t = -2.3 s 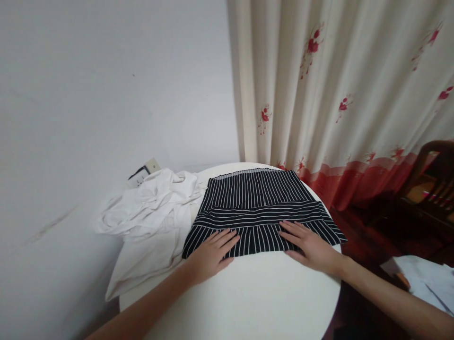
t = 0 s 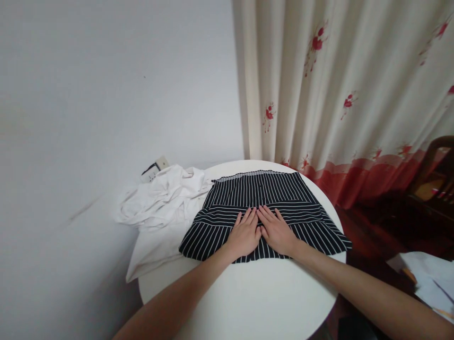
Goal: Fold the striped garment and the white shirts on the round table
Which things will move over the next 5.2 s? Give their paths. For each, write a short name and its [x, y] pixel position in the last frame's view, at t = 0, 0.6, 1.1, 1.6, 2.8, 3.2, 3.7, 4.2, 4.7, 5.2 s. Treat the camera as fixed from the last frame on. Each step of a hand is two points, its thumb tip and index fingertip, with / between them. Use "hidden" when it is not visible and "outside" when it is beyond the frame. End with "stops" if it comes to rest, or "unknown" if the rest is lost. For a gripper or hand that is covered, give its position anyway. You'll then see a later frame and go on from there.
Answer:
left hand: [260, 226]/[260, 212] [220, 228]/[219, 214] [207, 212]/[208, 206] [204, 200]/[205, 202] [237, 209]/[233, 208] [240, 208]/[238, 210] [243, 202]/[245, 194] [254, 209]/[250, 197] [217, 219]/[215, 205] [193, 246]/[212, 232]
right hand: [263, 226]/[258, 210] [303, 218]/[303, 205] [314, 206]/[311, 200] [316, 194]/[313, 196] [280, 203]/[280, 201] [279, 205]/[281, 206] [278, 198]/[276, 192] [269, 206]/[270, 196] [305, 206]/[304, 194] [328, 245]/[313, 229]

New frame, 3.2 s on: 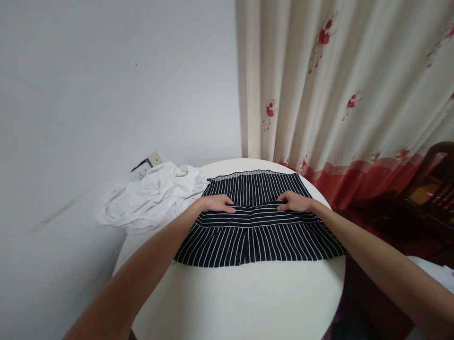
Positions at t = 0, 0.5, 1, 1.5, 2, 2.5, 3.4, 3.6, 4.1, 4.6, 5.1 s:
black and white striped garment: [255, 217] [257, 214] [258, 213] [258, 213] [258, 214] [264, 223] [271, 252] [268, 247] stops
left hand: [236, 212]/[234, 214] [240, 205]/[242, 196] [251, 212]/[248, 200] [212, 222]/[210, 207] [185, 252]/[206, 237] [177, 259]/[200, 242] [190, 224]/[190, 221] [208, 217]/[206, 217] [208, 209]/[206, 206] [268, 234]/[269, 216] [268, 234]/[269, 216]
right hand: [278, 209]/[279, 210] [277, 202]/[275, 195] [268, 210]/[268, 199] [304, 212]/[304, 199] [328, 254]/[313, 236] [359, 258]/[334, 244] [346, 215]/[341, 217] [330, 215]/[329, 218] [324, 205]/[323, 207] [270, 232]/[268, 215] [289, 224]/[293, 210]

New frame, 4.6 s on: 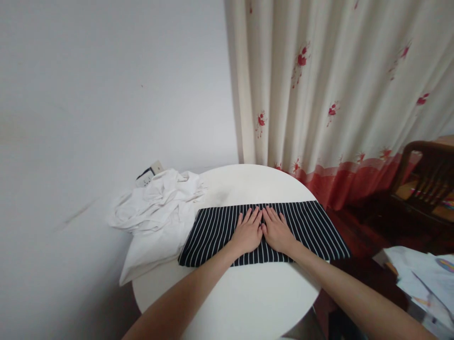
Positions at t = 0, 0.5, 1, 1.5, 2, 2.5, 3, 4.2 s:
black and white striped garment: [261, 233] [261, 233] [261, 233] [261, 233] [261, 233] [257, 233] [260, 235] [260, 223]
left hand: [262, 226]/[264, 212] [262, 227]/[263, 211] [228, 221]/[224, 209] [230, 221]/[224, 208] [237, 217]/[236, 206] [217, 222]/[214, 221] [228, 215]/[222, 219] [226, 210]/[228, 205]
right hand: [264, 225]/[262, 210] [282, 217]/[285, 206] [294, 217]/[298, 206] [295, 216]/[298, 205] [285, 218]/[281, 206] [300, 207]/[297, 203] [302, 215]/[299, 211] [303, 205]/[301, 203]

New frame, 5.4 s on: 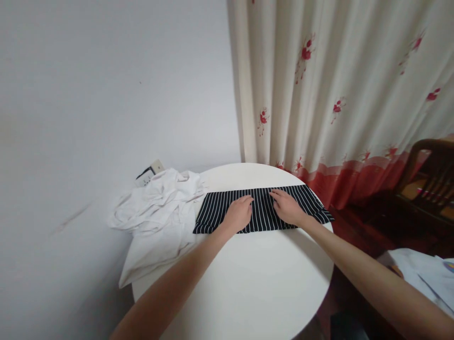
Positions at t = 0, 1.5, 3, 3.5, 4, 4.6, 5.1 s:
left hand: [249, 206]/[254, 201] [228, 201]/[221, 195] [275, 210]/[275, 201] [284, 218]/[285, 208] [262, 201]/[258, 192] [271, 206]/[269, 196] [259, 183]/[262, 182]
right hand: [276, 203]/[270, 195] [262, 198]/[263, 189] [310, 194]/[314, 198] [307, 195]/[312, 198] [308, 195]/[309, 197] [319, 187]/[315, 185] [280, 173]/[277, 169]

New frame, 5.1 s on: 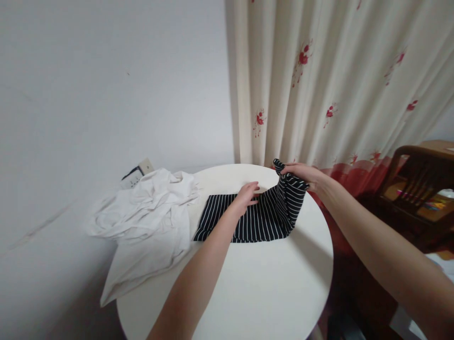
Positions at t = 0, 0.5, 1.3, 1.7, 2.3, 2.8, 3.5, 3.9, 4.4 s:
black and white striped garment: [264, 215] [248, 212] [234, 218] stops
left hand: [258, 185]/[261, 184] [240, 195]/[243, 186] [212, 205]/[219, 197] [213, 209]/[216, 201] [212, 210]/[215, 200] [213, 211]/[215, 200] [228, 208]/[228, 199] [231, 212]/[229, 202] [231, 212]/[228, 202]
right hand: [280, 175]/[277, 171] [232, 212]/[226, 195] [249, 192]/[248, 194] [249, 194]/[248, 190] [253, 236]/[246, 214] [269, 237]/[247, 220] [265, 236]/[246, 225] [256, 236]/[249, 225] [239, 204]/[243, 194]

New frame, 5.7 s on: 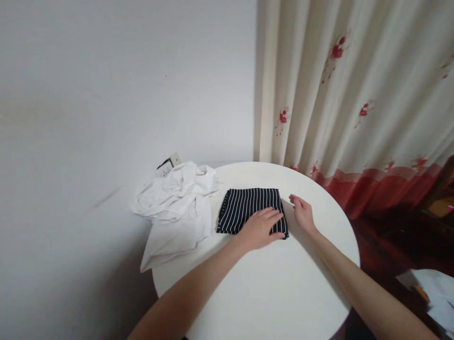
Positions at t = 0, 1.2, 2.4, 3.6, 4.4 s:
black and white striped garment: [252, 211] [254, 215] [253, 208] [254, 209] [270, 205]
left hand: [280, 230]/[281, 214] [273, 253]/[276, 227] [261, 217]/[254, 205] [248, 217]/[249, 209] [245, 196]/[248, 190]
right hand: [294, 198]/[288, 195] [285, 209]/[283, 210] [263, 203]/[264, 192] [259, 216]/[258, 206] [259, 219]/[259, 206]

